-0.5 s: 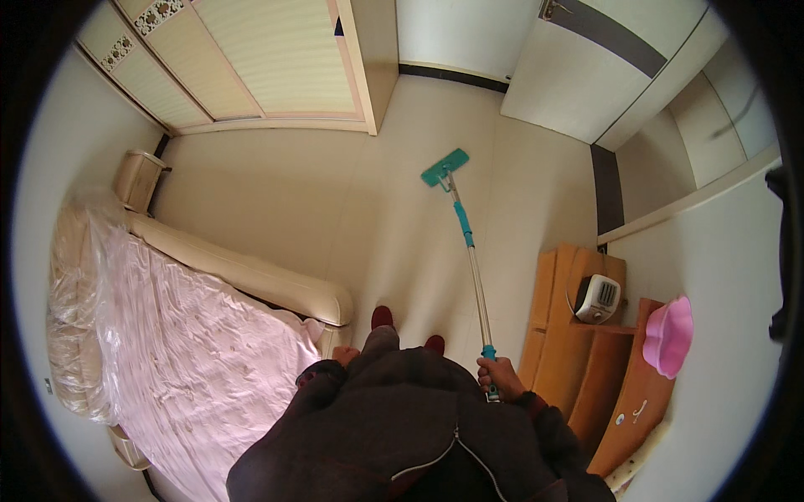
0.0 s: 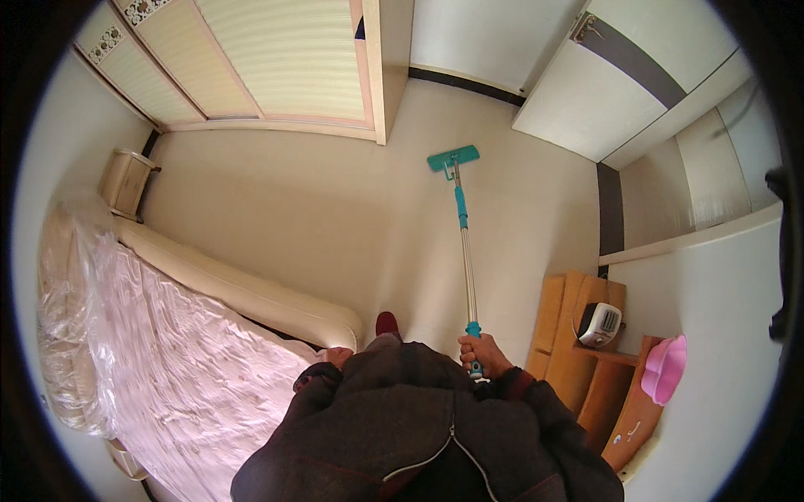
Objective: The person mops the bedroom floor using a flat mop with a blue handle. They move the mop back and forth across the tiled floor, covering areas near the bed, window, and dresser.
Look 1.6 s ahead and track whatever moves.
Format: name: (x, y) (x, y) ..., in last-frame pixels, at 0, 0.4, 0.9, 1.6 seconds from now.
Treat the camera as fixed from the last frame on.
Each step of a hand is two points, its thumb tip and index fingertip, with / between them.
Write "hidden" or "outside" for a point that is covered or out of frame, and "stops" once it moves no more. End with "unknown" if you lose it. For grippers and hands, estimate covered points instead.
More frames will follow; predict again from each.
flat mop with teal head and handle: (464, 228) (450, 181) (454, 122) (441, 97)
left hand: (351, 354)/(350, 354) (334, 335)/(333, 340) (342, 315)/(343, 311) (330, 240)/(337, 233)
right hand: (461, 340)/(471, 344) (446, 271)/(455, 277) (442, 196)/(449, 200) (420, 159)/(424, 164)

